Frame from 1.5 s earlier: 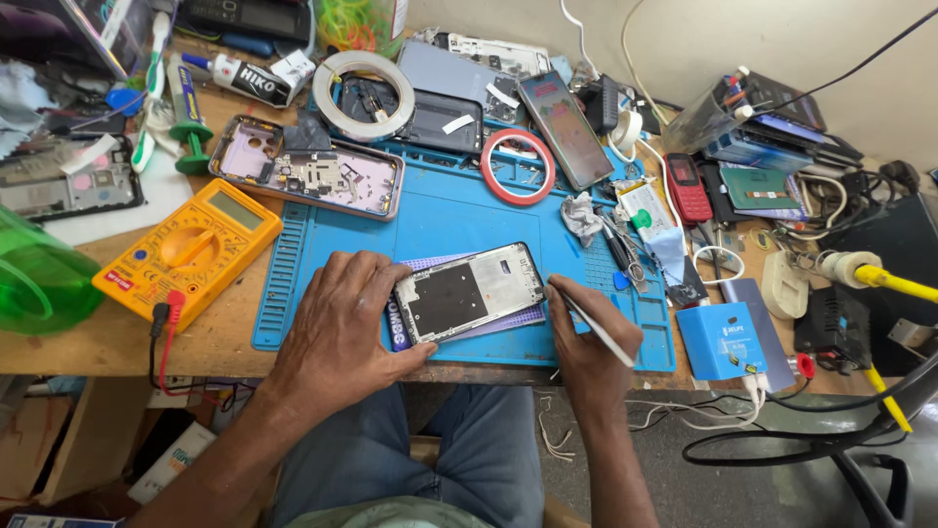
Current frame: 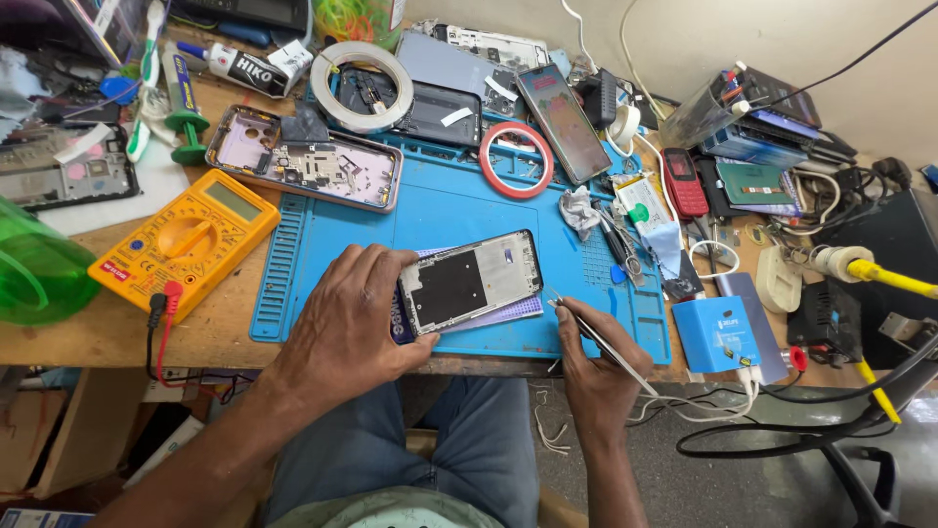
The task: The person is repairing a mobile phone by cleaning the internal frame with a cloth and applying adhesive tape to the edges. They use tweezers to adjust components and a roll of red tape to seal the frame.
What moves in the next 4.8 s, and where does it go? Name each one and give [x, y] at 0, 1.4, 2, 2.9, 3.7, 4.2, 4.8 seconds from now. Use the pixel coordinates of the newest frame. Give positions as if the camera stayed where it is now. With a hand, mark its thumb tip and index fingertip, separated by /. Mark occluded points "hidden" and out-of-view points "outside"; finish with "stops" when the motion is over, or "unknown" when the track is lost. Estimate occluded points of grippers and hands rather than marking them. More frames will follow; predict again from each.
metal tweezers: [607, 346] [601, 346] [604, 347] [602, 349] [603, 345] [616, 337] [626, 338]

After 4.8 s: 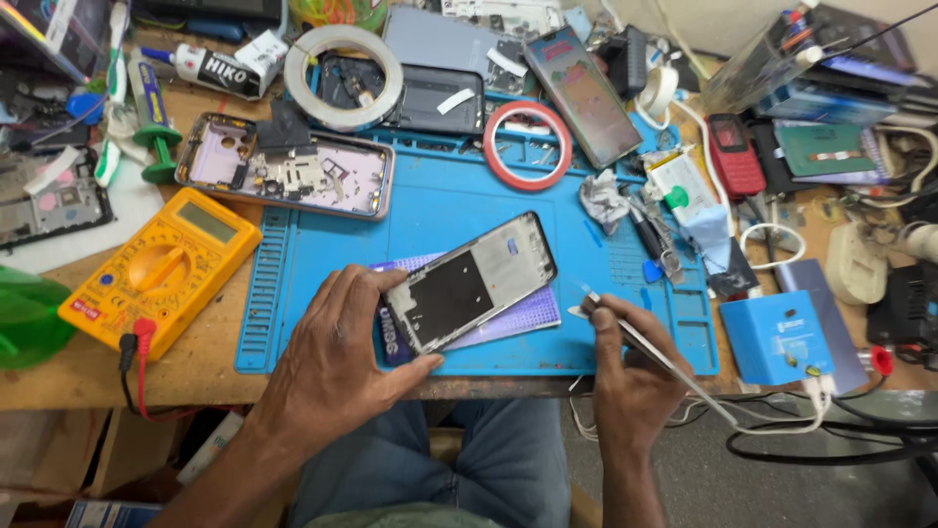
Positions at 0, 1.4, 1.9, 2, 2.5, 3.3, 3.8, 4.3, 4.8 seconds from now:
silver and black phone frame: [471, 283] [514, 365] [510, 326] [507, 299] [492, 306] [495, 305] [493, 303] [495, 306] [483, 314]
metal tweezers: [658, 356] [562, 373] [568, 342] [558, 300] [591, 340] [500, 361] [506, 356] [481, 377] [598, 333]
flat purple box: [476, 314] [471, 299] [448, 307] [466, 310] [461, 288] [464, 293] [466, 290] [470, 293] [460, 298]
left hand: [427, 360]/[394, 274] [428, 355]/[427, 307] [427, 383]/[410, 273] [432, 389]/[408, 261] [445, 374]/[396, 240] [441, 375]/[383, 237] [442, 375]/[387, 240] [436, 368]/[393, 248] [435, 376]/[394, 255]
right hand: [597, 311]/[605, 295] [529, 412]/[550, 340] [545, 390]/[527, 281] [550, 349]/[509, 254] [577, 321]/[545, 291] [459, 342]/[445, 312] [464, 332]/[452, 305] [455, 340]/[447, 310] [535, 289]/[532, 266]

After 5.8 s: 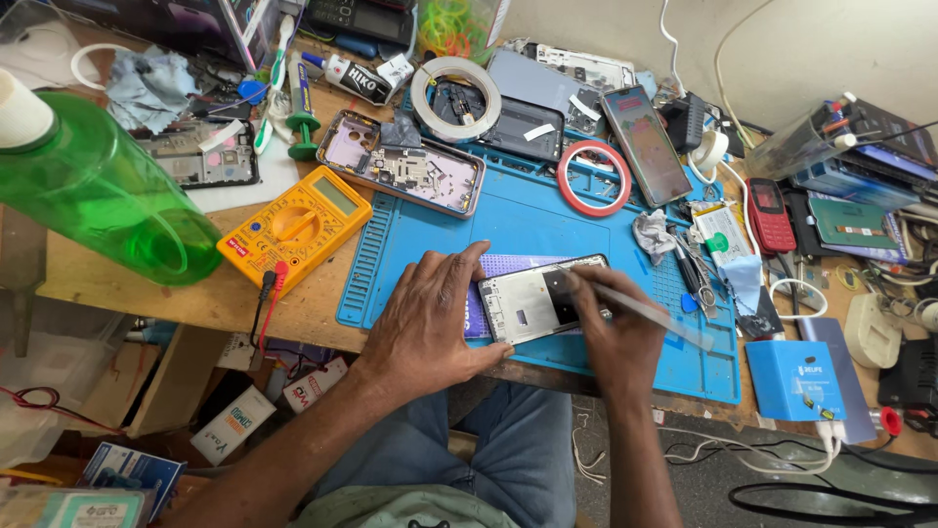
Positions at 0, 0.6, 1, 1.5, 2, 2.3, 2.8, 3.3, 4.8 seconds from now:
metal tweezers: [642, 309] [592, 332] [592, 334] [600, 340] [579, 347] [578, 340] [589, 325] [585, 312] [596, 268]
flat purple box: [528, 283] [525, 283] [525, 284] [523, 286] [524, 284] [523, 284] [522, 286] [523, 284] [508, 284]
left hand: [499, 353]/[479, 244] [499, 356]/[482, 249] [499, 356]/[481, 250] [498, 355]/[481, 252] [499, 352]/[482, 249] [497, 353]/[477, 247] [496, 351]/[478, 247] [500, 352]/[481, 252] [504, 354]/[495, 277]
right hand: [564, 282]/[567, 270] [555, 295]/[554, 278] [554, 297]/[553, 281] [547, 294]/[549, 277] [532, 294]/[531, 280] [522, 298]/[521, 286] [536, 291]/[534, 278] [522, 295]/[525, 280] [553, 263]/[561, 259]

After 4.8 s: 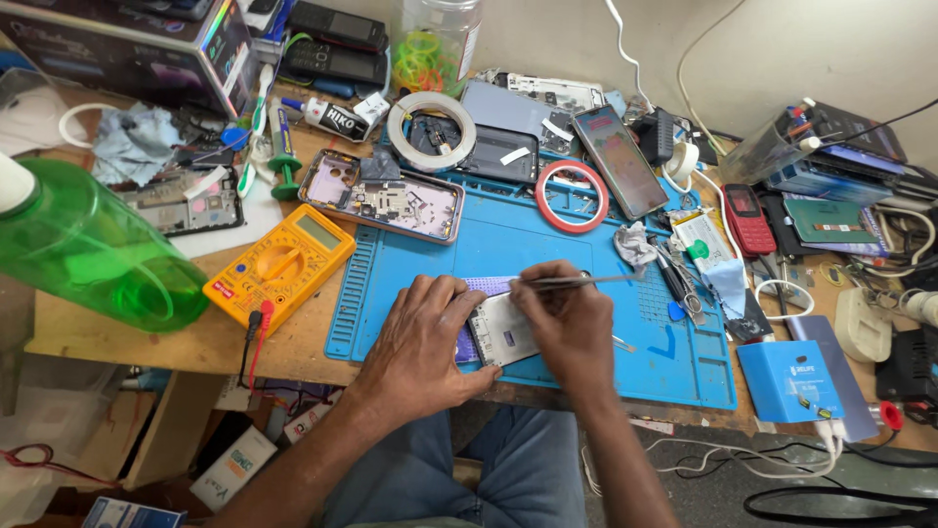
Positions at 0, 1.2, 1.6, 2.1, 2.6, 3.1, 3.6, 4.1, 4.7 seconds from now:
silver and black phone frame: [523, 324] [539, 322] [545, 320] [542, 320] [544, 321] [540, 320] [541, 320] [541, 320] [533, 320]
metal tweezers: [579, 280] [639, 261] [669, 269] [681, 279] [735, 320] [708, 360] [659, 471] [759, 402] [681, 353]
flat purple box: [494, 301] [525, 309] [528, 309] [527, 308] [529, 309] [522, 308] [511, 302] stops
left hand: [494, 370]/[481, 295] [500, 375]/[486, 300] [500, 373]/[483, 297] [499, 376]/[484, 297] [500, 377]/[482, 298] [496, 380]/[481, 294] [552, 443]/[542, 425] [495, 417]/[493, 354] [503, 370]/[496, 289]
right hand: [537, 278]/[545, 273] [596, 266]/[600, 262] [613, 272]/[621, 267] [617, 281]/[626, 278] [656, 290]/[664, 285] [640, 328]/[647, 317] [583, 452]/[590, 442] [680, 355]/[689, 346] [618, 325]/[622, 317]

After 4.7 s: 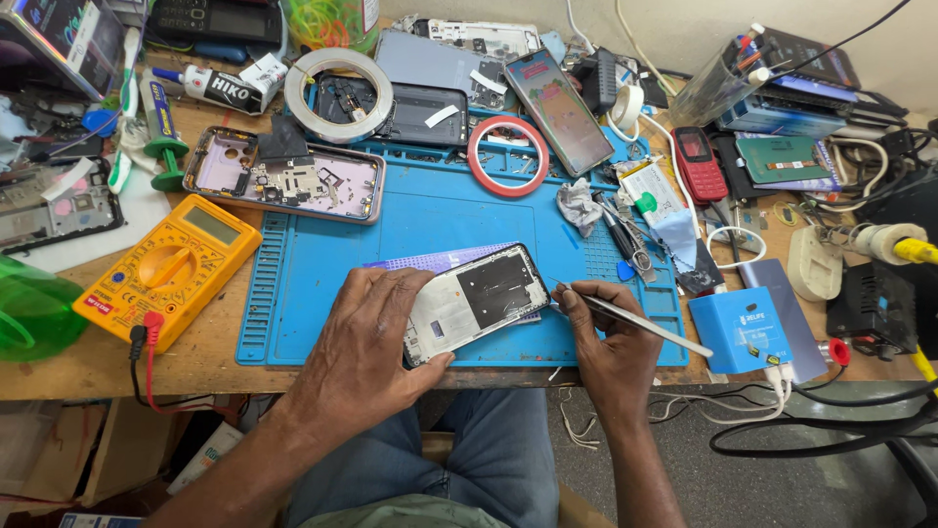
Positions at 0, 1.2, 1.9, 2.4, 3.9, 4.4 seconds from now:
silver and black phone frame: [472, 302] [457, 299] [463, 293] [471, 305] [450, 298] [448, 288]
metal tweezers: [635, 318] [604, 325] [637, 317] [621, 320] stops
light blue cleaning cloth: [677, 235] [677, 235] [677, 235] [706, 248] [353, 339] [376, 300]
left hand: [444, 358]/[427, 272] [433, 362]/[420, 273] [434, 354]/[420, 268] [436, 354]/[425, 264] [396, 349]/[323, 205] [399, 347]/[325, 205]
right hand: [567, 296]/[573, 287] [547, 303]/[554, 290] [579, 311]/[582, 305] [665, 279]/[685, 282] [368, 316]/[366, 287] [397, 332]/[375, 319]

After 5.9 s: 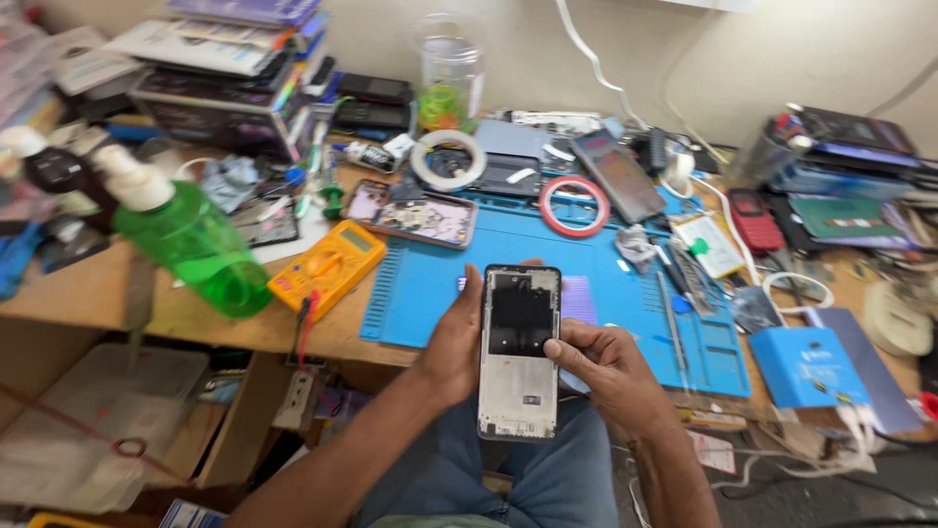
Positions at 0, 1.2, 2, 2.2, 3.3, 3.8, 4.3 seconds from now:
silver and black phone frame: [520, 352] [503, 344] [489, 342] [489, 341] [480, 338] [481, 339] [478, 300]
light blue cleaning cloth: [573, 381] [513, 274] [494, 310] [498, 306] [491, 271] [499, 260] [511, 325]
left hand: [468, 265]/[536, 264] [449, 279]/[512, 266] [430, 271]/[497, 251] [441, 272]/[510, 255] [451, 287]/[512, 267] [438, 277]/[497, 260] [417, 240]/[474, 221]
right hand: [552, 349]/[540, 353] [524, 306]/[512, 280] [496, 353]/[491, 311] [483, 361]/[490, 301] [457, 370]/[494, 276] [468, 360]/[505, 276] [517, 376]/[519, 344]

